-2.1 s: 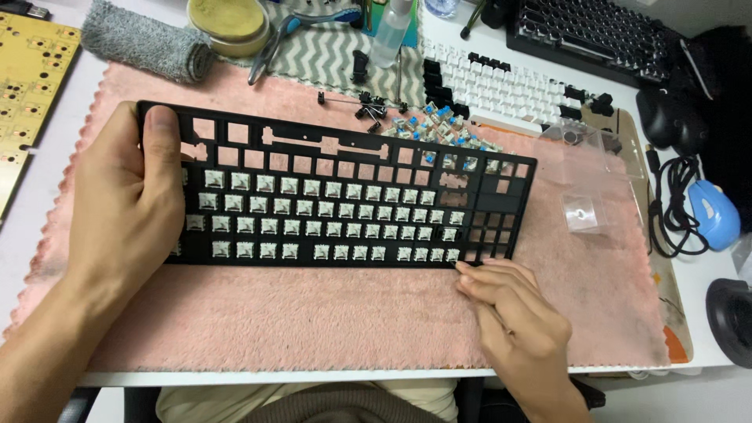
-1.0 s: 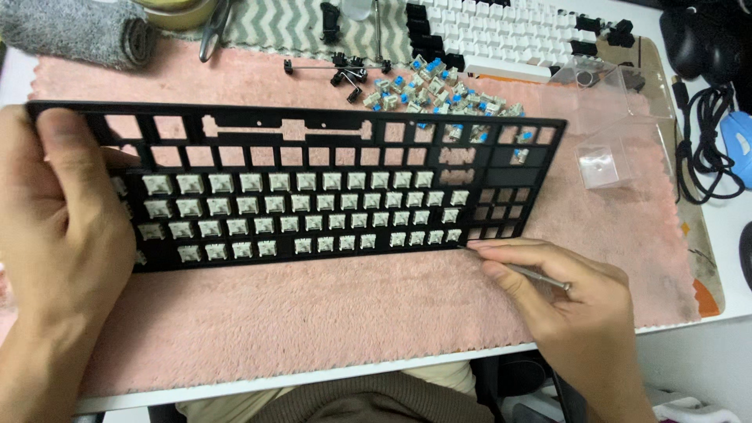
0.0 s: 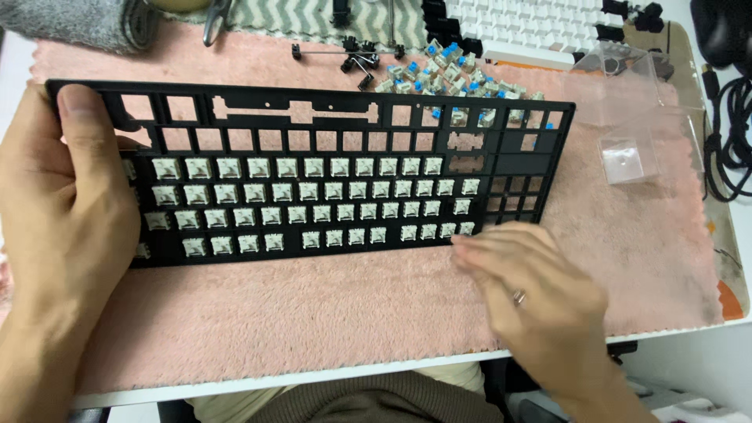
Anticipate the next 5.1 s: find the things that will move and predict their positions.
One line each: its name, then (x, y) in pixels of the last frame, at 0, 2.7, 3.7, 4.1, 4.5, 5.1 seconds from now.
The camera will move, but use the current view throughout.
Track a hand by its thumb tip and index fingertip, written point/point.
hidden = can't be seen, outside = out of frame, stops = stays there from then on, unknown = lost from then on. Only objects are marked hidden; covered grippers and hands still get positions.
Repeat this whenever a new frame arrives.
black keyboard switch plate: (327, 176) (323, 255) (346, 286) (362, 301) (326, 274) (328, 256)
small silver screwdriver: (508, 288) hidden (569, 111) (579, 171) (589, 225) (587, 168)
blue-stem keyboard switch: (465, 229) (443, 227) (537, 125) (528, 142) stops
blue-stem keyboard switch: (432, 166) hidden hidden (466, 295) (454, 279) (414, 250)
blue-stem keyboard switch: (410, 166) hidden hidden (441, 299) (426, 280) (393, 254)
blue-stem keyboard switch: (388, 167) hidden hidden (413, 301) (401, 282) (370, 256)
left hand: (76, 92)/(114, 119) (89, 309)/(128, 274) (94, 313)/(148, 288) (75, 352)/(159, 307) outside (152, 195)/(150, 186)
right hand: (462, 265)/(456, 261) (659, 291)/(636, 273) (530, 149)/(528, 131) (591, 221)/(563, 222) (541, 254)/(537, 191) (577, 187)/(548, 197)

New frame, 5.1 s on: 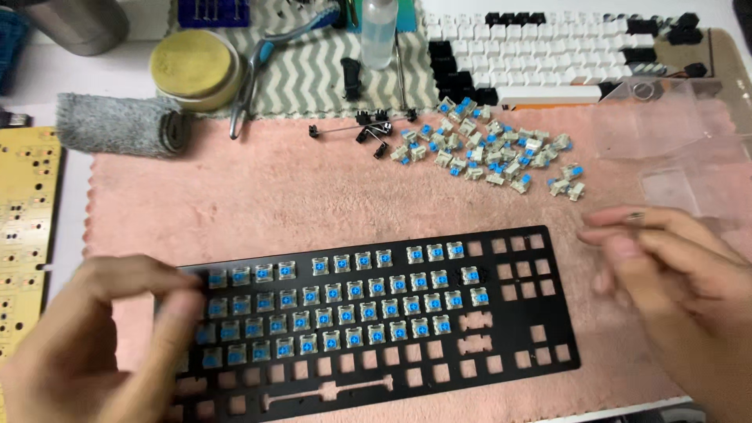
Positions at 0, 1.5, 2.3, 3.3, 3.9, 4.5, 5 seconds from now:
small silver screwdriver: (625, 221) (447, 267) (455, 265) (538, 362) (489, 383) (486, 397) (494, 350)
left hand: (194, 297)/(192, 287) (417, 336)/(405, 340) (413, 325)/(398, 342) (414, 339)/(381, 343) (413, 343)/(388, 335) (411, 337)/(382, 343) (410, 341)/(384, 336)
right hand: (615, 242)/(584, 251) (424, 283)/(446, 319) (441, 298)/(443, 234) (520, 373)/(549, 356) (471, 393)/(491, 391) (470, 397)/(464, 353) (472, 350)/(468, 339)

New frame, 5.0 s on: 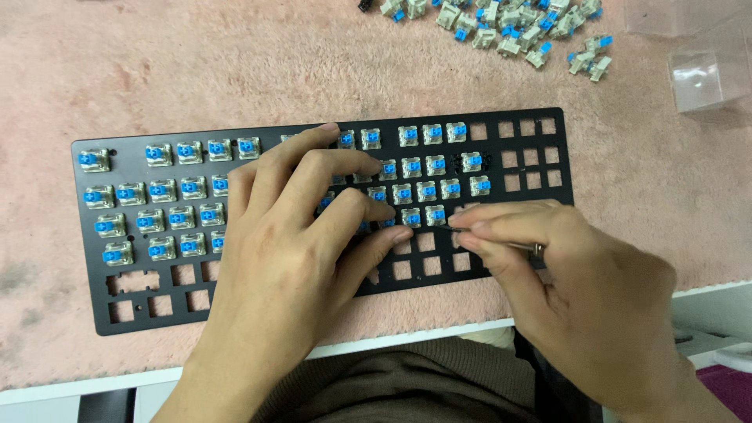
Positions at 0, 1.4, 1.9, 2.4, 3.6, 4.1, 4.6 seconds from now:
small silver screwdriver: (499, 241) (478, 276) (435, 255) hidden (410, 260) (397, 243) hidden
left hand: (406, 230)/(376, 223) (405, 232)/(378, 222) (390, 234)/(375, 225) (387, 240)/(371, 227) (312, 259)/(279, 141) (320, 259)/(278, 140) (317, 258)/(272, 141)
right hand: (475, 241)/(469, 232) (480, 273)/(464, 277) (449, 283)/(438, 277) (456, 246)/(434, 240) (419, 288)/(406, 285) (418, 273)/(402, 260) (427, 246)/(407, 245)

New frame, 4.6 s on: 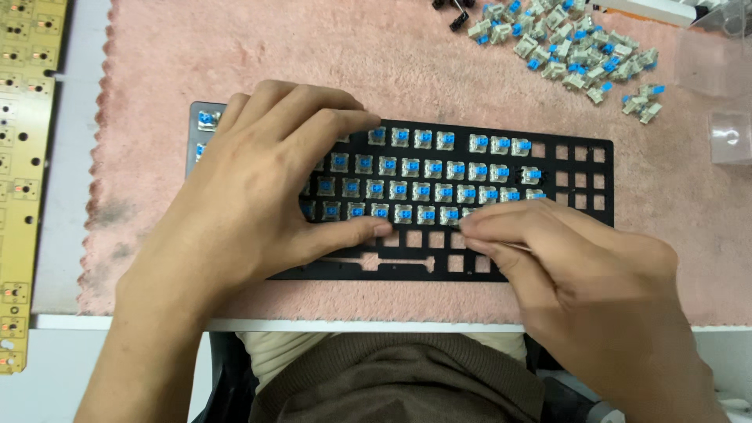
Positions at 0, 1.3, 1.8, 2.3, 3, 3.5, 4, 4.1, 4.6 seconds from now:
left hand: (394, 238)/(375, 129) (401, 239)/(378, 142) (398, 245)/(372, 144) (382, 250)/(379, 154) (381, 250)/(376, 153) (380, 250)/(376, 152) (380, 250)/(373, 151) (380, 250)/(372, 150) (370, 245)/(369, 163)
right hand: (492, 243)/(474, 239) (465, 260)/(451, 255) (477, 237)/(469, 238) (460, 277)/(443, 278) (437, 247)/(426, 248) (446, 260)/(430, 254) (440, 231)/(427, 236) (438, 226)/(427, 233) (439, 273)/(427, 265)

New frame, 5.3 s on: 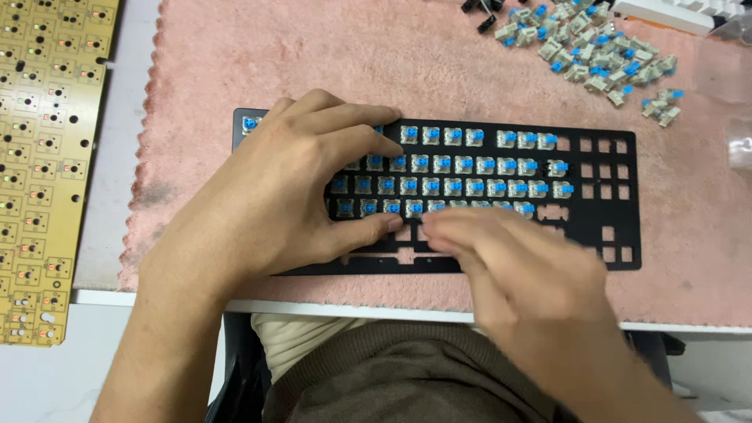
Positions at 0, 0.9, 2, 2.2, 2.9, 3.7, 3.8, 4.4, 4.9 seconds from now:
small silver screwdriver: hidden (552, 246) (576, 260) (575, 262) (582, 256) (607, 244) (608, 245) (611, 241) (617, 238)
left hand: (396, 231)/(399, 161) (417, 225)/(401, 164) (455, 217)/(431, 198) (479, 220)/(461, 171) (502, 209)/(464, 188) (526, 212)/(472, 195) (524, 213)/(471, 196) (527, 221)/(481, 192) (529, 225)/(486, 190)
right hand: (443, 250)/(429, 239) (554, 243)/(539, 246) (573, 266)/(565, 258) (570, 263)/(560, 261) (579, 252)/(563, 255) (619, 246)/(603, 239) (620, 248)/(604, 240) (623, 249)/(610, 239) (639, 244)/(618, 236)

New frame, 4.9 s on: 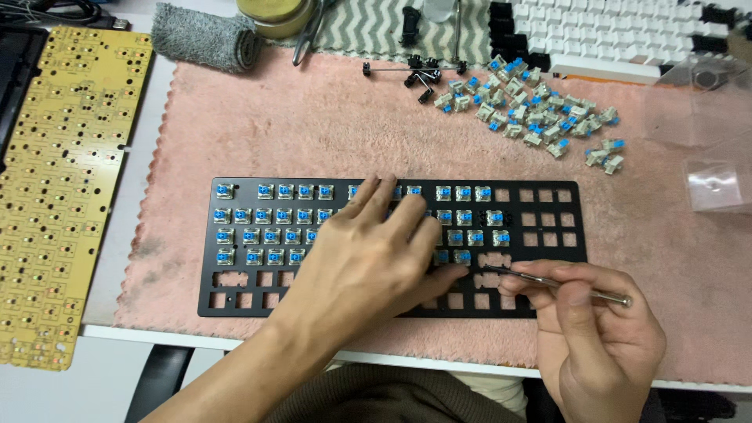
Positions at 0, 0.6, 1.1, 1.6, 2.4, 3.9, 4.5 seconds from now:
small silver screwdriver: (557, 284) (506, 271) (505, 263) (490, 266) (467, 271) (449, 279) (452, 257)
blue-stem keyboard switch: (462, 256) (462, 256) (470, 255) (578, 139) hidden hidden hidden
left hand: (465, 271)/(422, 240) (359, 280)/(333, 223) (353, 273)/(330, 228) (350, 267)/(333, 223) (349, 269)/(334, 227) (399, 266)/(386, 251) (398, 267)/(389, 250)
right hand: (575, 290)/(560, 282) (495, 275)/(485, 250) (479, 269)/(474, 255) (575, 156)/(577, 132) (447, 274)/(448, 263) (436, 268)/(429, 253) (435, 254)/(428, 258)

